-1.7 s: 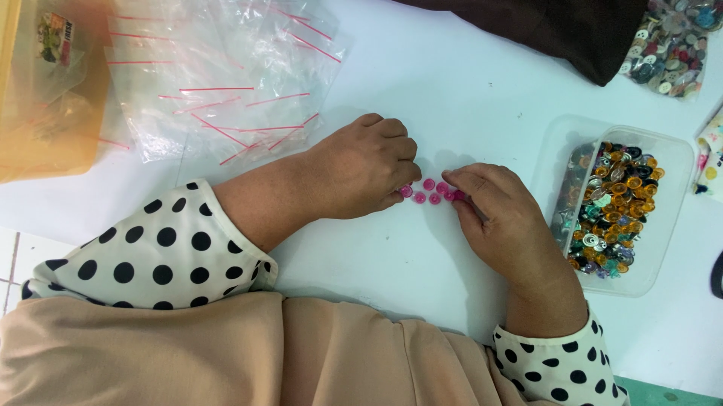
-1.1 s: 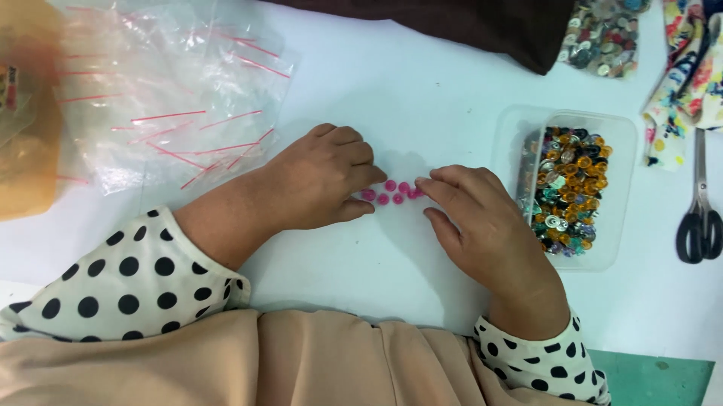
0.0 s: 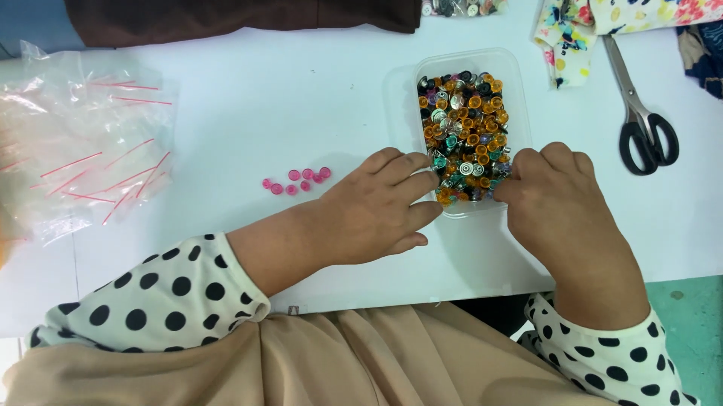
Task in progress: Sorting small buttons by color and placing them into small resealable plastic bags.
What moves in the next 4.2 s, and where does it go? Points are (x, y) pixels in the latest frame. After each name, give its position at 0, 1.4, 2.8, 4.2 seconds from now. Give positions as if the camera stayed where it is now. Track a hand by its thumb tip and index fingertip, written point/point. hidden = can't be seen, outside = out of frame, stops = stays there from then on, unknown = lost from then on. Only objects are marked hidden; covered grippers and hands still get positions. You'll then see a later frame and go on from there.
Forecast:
bunch of small pink buttons: (297, 182) (297, 182) (297, 182) (280, 184)
left hand: (422, 243)/(431, 207) (433, 246)/(431, 253) (421, 218)/(421, 216) (262, 170)/(257, 158)
right hand: (528, 199)/(506, 201) (502, 179)/(507, 183) (458, 107)/(446, 102) (274, 178)/(268, 173)

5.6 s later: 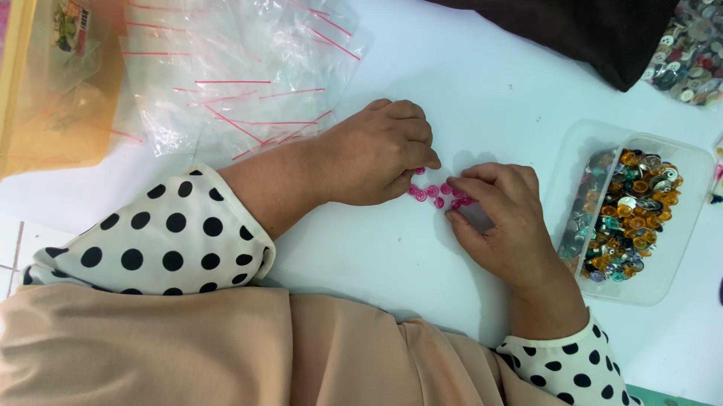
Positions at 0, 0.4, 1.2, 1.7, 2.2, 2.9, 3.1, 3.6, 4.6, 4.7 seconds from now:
small clear zip bag with red seal: hidden hidden hidden hidden (257, 88) (408, 222) (632, 310) (678, 162) (683, 172) (671, 178)
left hand: (411, 170)/(427, 165) (403, 181)/(424, 175) (397, 246)/(409, 253) (254, 270)/(252, 247) (258, 195)/(247, 141) (364, 242)/(356, 187) (573, 303)/(534, 298) (652, 159)/(610, 169) (636, 200)/outside (653, 203)/outside
right hand: (453, 204)/(453, 180) (444, 201)/(441, 182) (453, 206)/(465, 182) (325, 167)/(319, 155) (260, 88)/(237, 59) (411, 235)/(412, 234) (697, 326)/(648, 252) (710, 178)/(704, 157) (700, 173)/(689, 169) outside/(694, 160)

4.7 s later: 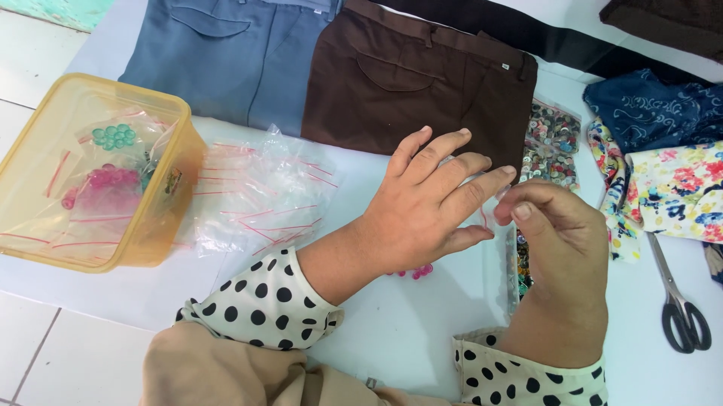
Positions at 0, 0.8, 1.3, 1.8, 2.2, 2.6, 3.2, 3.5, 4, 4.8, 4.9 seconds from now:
small clear zip bag with red seal: (493, 211) (491, 202) (489, 207) (491, 199) (480, 197) (477, 195) (485, 196) (494, 196) (494, 209) (493, 215) (497, 215)
left hand: (501, 229)/(507, 172) (498, 197)/(507, 169) (498, 198)/(505, 171) (493, 220)/(503, 170) (488, 204)/(480, 184) (459, 185)/(481, 180) (474, 208)/(491, 183) (496, 218)/(504, 171) (499, 221)/(506, 174) (483, 213)/(507, 181) (493, 228)/(509, 183)
right hand: (515, 205)/(503, 202) (485, 216)/(495, 215) (506, 205)/(495, 219) (492, 207)/(493, 208) (482, 203)/(493, 208) (483, 199)/(494, 205) (487, 189)/(493, 199) (498, 195)/(502, 201) (496, 201)/(499, 205) (490, 212)/(502, 210) (493, 204)/(504, 210)

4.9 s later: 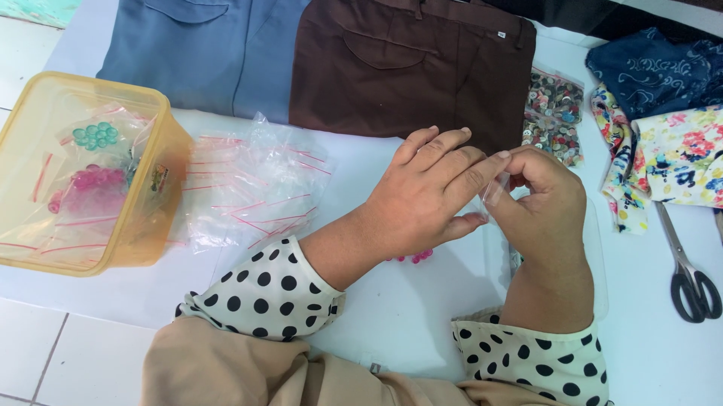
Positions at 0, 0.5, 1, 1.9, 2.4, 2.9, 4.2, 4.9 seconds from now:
small clear zip bag with red seal: (491, 192) (488, 193) (483, 178) (384, 209) (393, 222) (391, 220) (384, 216) (405, 246)
bunch of small pink buttons: (413, 256) (413, 256) (413, 256) (413, 256) (413, 256) (408, 254) (400, 256) (388, 249)
left hand: (488, 205)/(502, 157) (493, 199)/(499, 161) (484, 193)/(489, 162) (398, 233)/(399, 187) (405, 249)/(412, 200) (404, 245)/(408, 197) (402, 242)/(403, 193) (417, 271)/(426, 222)
right hand: (488, 180)/(499, 186) (487, 189)/(495, 182) (487, 175)/(499, 176) (474, 226)/(471, 216) (424, 261)/(416, 253) (422, 257)/(422, 256) (408, 264)/(412, 247) (433, 239)/(438, 228)

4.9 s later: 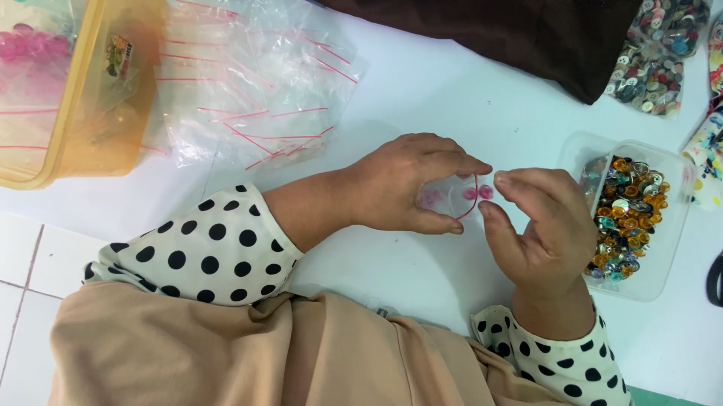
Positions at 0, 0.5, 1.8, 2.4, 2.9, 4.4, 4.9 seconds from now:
small clear zip bag with red seal: (451, 195) (439, 165) (436, 160) (450, 197) (438, 152) (429, 133) (445, 194)
bunch of small pink buttons: (432, 198) (406, 168) (397, 165) (399, 162) (399, 159) (393, 143) (408, 161)
left hand: (459, 228)/(485, 170) (451, 202)/(474, 138) (456, 190)/(469, 132) (459, 226)/(483, 178) (454, 177)/(464, 118) (444, 164)/(456, 104) (462, 219)/(481, 173)
right hand: (493, 195)/(506, 182) (443, 207)/(444, 191) (428, 201)/(436, 204) (496, 209)/(513, 199) (414, 204)/(400, 192) (423, 205)/(407, 207) (473, 220)/(490, 217)

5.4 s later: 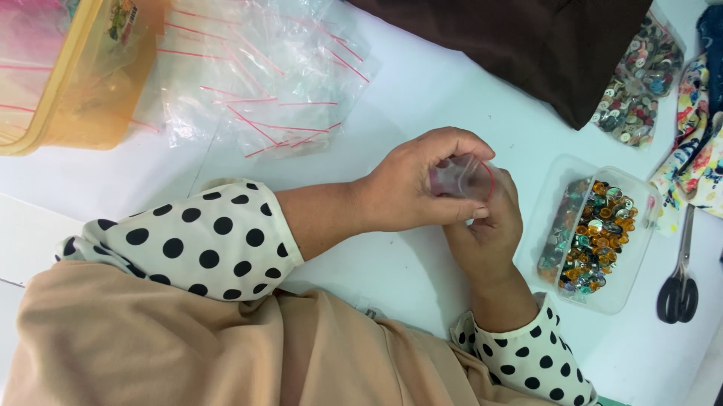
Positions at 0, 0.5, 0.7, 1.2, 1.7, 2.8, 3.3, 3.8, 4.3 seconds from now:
small clear zip bag with red seal: (462, 179) (488, 160) (485, 147) (489, 153) (488, 150) (486, 148) stops
bunch of small pink buttons: (443, 178) (466, 193) (462, 179) (461, 173) (464, 177) (463, 182) (460, 174) stops
left hand: (484, 208)/(490, 154) (459, 194)/(468, 172) (459, 183)/(469, 164) (453, 182)/(472, 155) (456, 185)/(473, 157) (452, 164)/(464, 163) (451, 155)/(465, 154) stops
right hand: (443, 188)/(459, 177) (488, 180)/(496, 180) (461, 186)/(487, 170) (465, 188)/(491, 173) (482, 182)/(500, 169) (485, 175)/(503, 166) (475, 181)/(496, 162) (475, 182)/(496, 160) (480, 178)/(495, 160)

